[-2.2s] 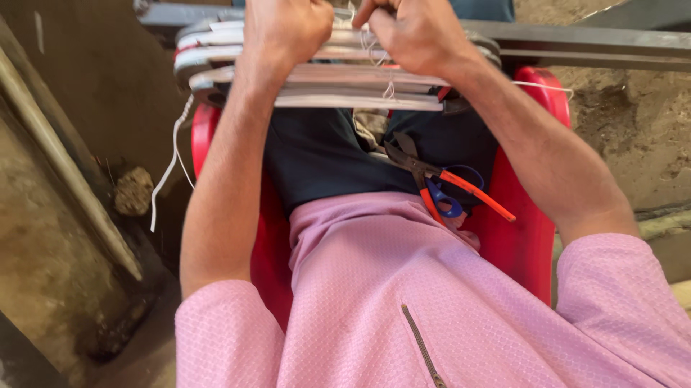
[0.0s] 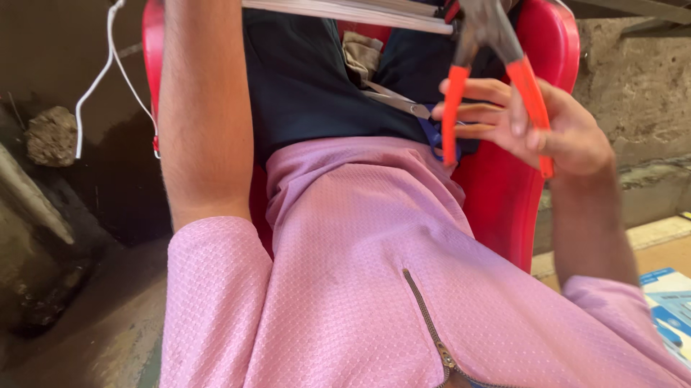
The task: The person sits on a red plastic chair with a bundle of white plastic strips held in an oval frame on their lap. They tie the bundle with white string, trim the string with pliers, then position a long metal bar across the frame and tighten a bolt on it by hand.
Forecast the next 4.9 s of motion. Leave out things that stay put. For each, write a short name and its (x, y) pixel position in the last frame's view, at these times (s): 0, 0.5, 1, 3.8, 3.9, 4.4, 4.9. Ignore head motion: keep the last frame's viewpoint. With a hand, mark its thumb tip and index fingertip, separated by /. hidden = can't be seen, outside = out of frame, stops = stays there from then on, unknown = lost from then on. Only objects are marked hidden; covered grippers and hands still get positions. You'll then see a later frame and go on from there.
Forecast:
orange-handled pliers: (488, 59) outside outside outside outside outside outside
right hand: (518, 139)/(508, 127) (427, 61)/(399, 33) (390, 18)/(377, 1) (340, 7)/outside (338, 5)/outside outside outside

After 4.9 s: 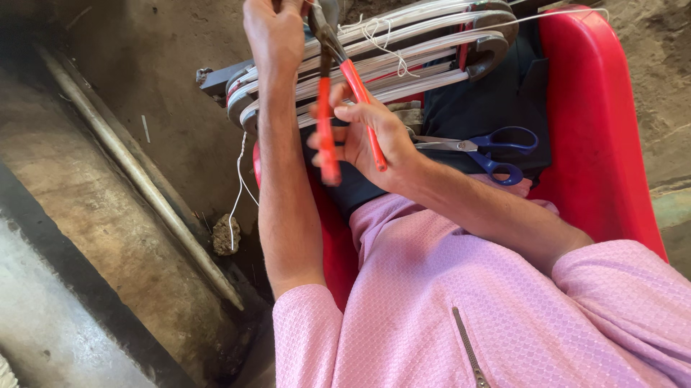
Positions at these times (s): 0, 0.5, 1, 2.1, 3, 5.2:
orange-handled pliers: (338, 73) (373, 41) hidden (552, 119) hidden hidden
oval frame wound with white strips: (369, 59) (365, 61) (360, 76) (359, 85) (373, 81) hidden
long dark metal bar: hidden hidden hidden (434, 29) (453, 23) hidden
left hand: outside outside outside (329, 29)/outside (356, 115)/(356, 37) unknown
right hand: (342, 109)/(337, 103) (379, 90)/(368, 72) (630, 95)/(601, 55) (536, 171)/(549, 122) unknown

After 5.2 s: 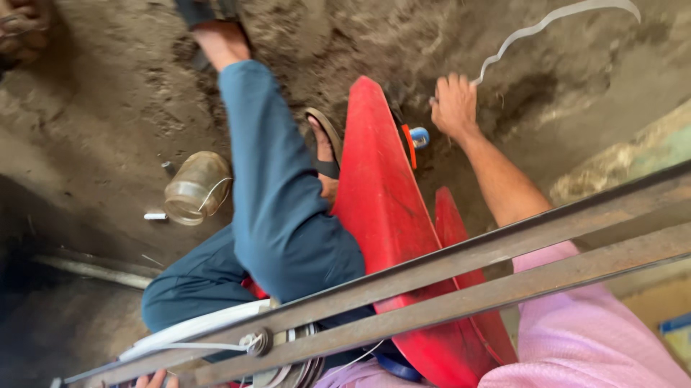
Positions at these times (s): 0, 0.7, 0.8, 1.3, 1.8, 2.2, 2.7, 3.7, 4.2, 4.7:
oval frame wound with white strips: hidden (217, 367) (210, 373) outside outside (184, 385) (182, 387) outside (230, 366) outside
long dark metal bar: hidden (252, 312) (243, 325) (181, 376) (174, 375) (167, 372) outside outside (235, 338) (239, 349)
small metal wrench: (434, 102) (616, 231) (619, 310) (251, 292) (258, 327) (265, 359) (255, 320) (289, 317) (281, 329) (286, 323)
right hand: (422, 96)/(430, 82) (613, 167)/(594, 185) (588, 275)/(587, 274) (261, 305)/(260, 287) (213, 228)/(248, 203) (268, 376)/(250, 342) (279, 342)/(295, 328) (288, 339)/(334, 318) (269, 354)/(320, 322) (286, 355)/(331, 310)

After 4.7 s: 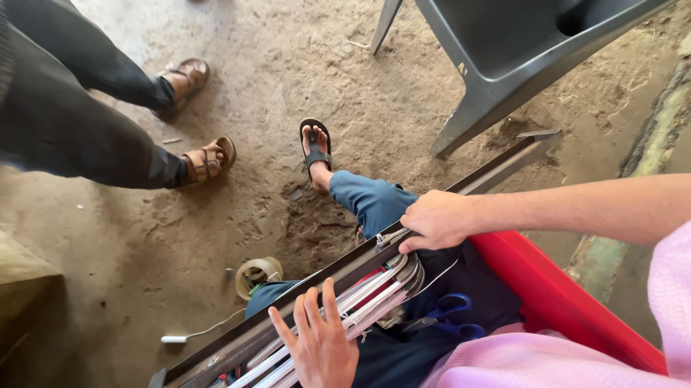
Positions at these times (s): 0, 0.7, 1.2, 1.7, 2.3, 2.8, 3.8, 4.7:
oval frame wound with white strips: (329, 329) (340, 348) (317, 347) (317, 343) (317, 346) (313, 341) (307, 342) (308, 329)
long dark metal bar: (373, 257) (385, 264) (374, 265) (369, 264) (368, 264) (367, 261) (336, 278) (355, 257)
small metal wrench: (402, 234) (418, 245) (403, 230) (409, 238) (410, 237) (405, 233) (423, 205) (406, 198)
left hand: (342, 331)/(326, 275) (346, 342)/(339, 301) (342, 328)/(330, 280) (345, 327)/(329, 281) (345, 333)/(332, 283) (343, 330)/(330, 276) (344, 316)/(327, 272) (343, 316)/(324, 265)
right hand: (403, 251)/(423, 229) (422, 262)/(437, 239) (412, 246)/(422, 221) (424, 246)/(438, 237) (426, 264)/(436, 236) (436, 262)/(423, 236) (433, 214)/(420, 202) (400, 185)/(412, 188)

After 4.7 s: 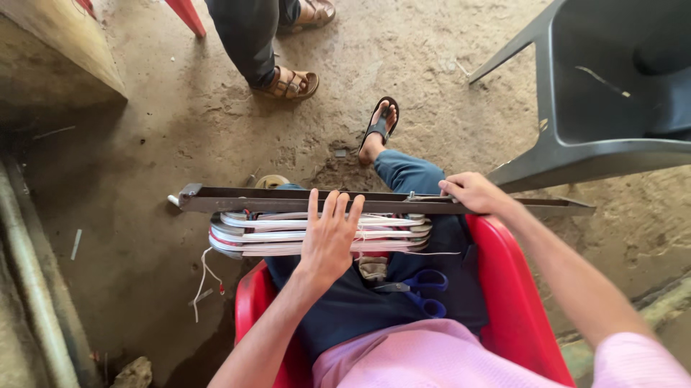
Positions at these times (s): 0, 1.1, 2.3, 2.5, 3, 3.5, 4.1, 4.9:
oval frame wound with white strips: (318, 233) (319, 232) (320, 234) (321, 235) (320, 235) (312, 236) (313, 237) (326, 245)
long dark metal bar: (383, 204) (382, 202) (396, 202) (398, 204) (387, 203) (350, 206) (352, 203) (399, 213)
left hand: (347, 242)/(359, 194) (351, 239)/(360, 191) (344, 244)/(357, 194) (343, 247)/(357, 195) (349, 244)/(359, 194) (351, 240)/(362, 199) (351, 244)/(363, 198) (372, 263)/(376, 199)
right hand: (440, 184)/(445, 193) (438, 194)/(434, 190) (439, 203)/(433, 198) (437, 209)/(437, 209) (435, 201)/(433, 197) (449, 202)/(442, 200) (438, 206)/(450, 207) (448, 203)/(444, 199)

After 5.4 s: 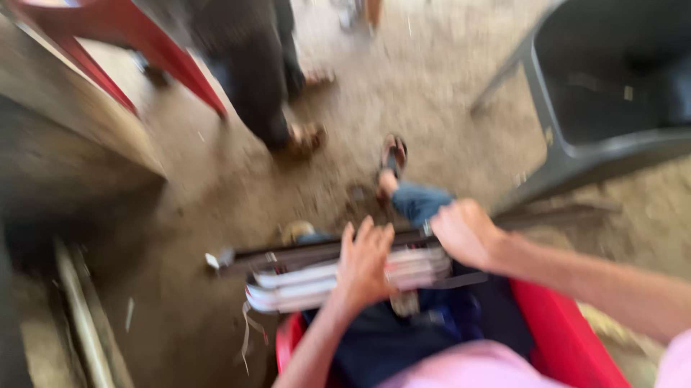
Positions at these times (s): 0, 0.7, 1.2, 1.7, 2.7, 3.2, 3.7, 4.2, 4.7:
oval frame wound with white strips: (348, 280) (340, 286) stops
long dark metal bar: (410, 237) (389, 243) (389, 245) (381, 249) (377, 247) (381, 249) (388, 244) (378, 247) (370, 248)
right hand: (445, 232)/(450, 235) (454, 238)/(458, 237) (459, 255)/(446, 241) (466, 232)/(458, 228) (460, 231)/(449, 227) (450, 242)/(450, 241) (458, 229)/(442, 227) (455, 237)/(450, 234) (460, 226)/(450, 221)

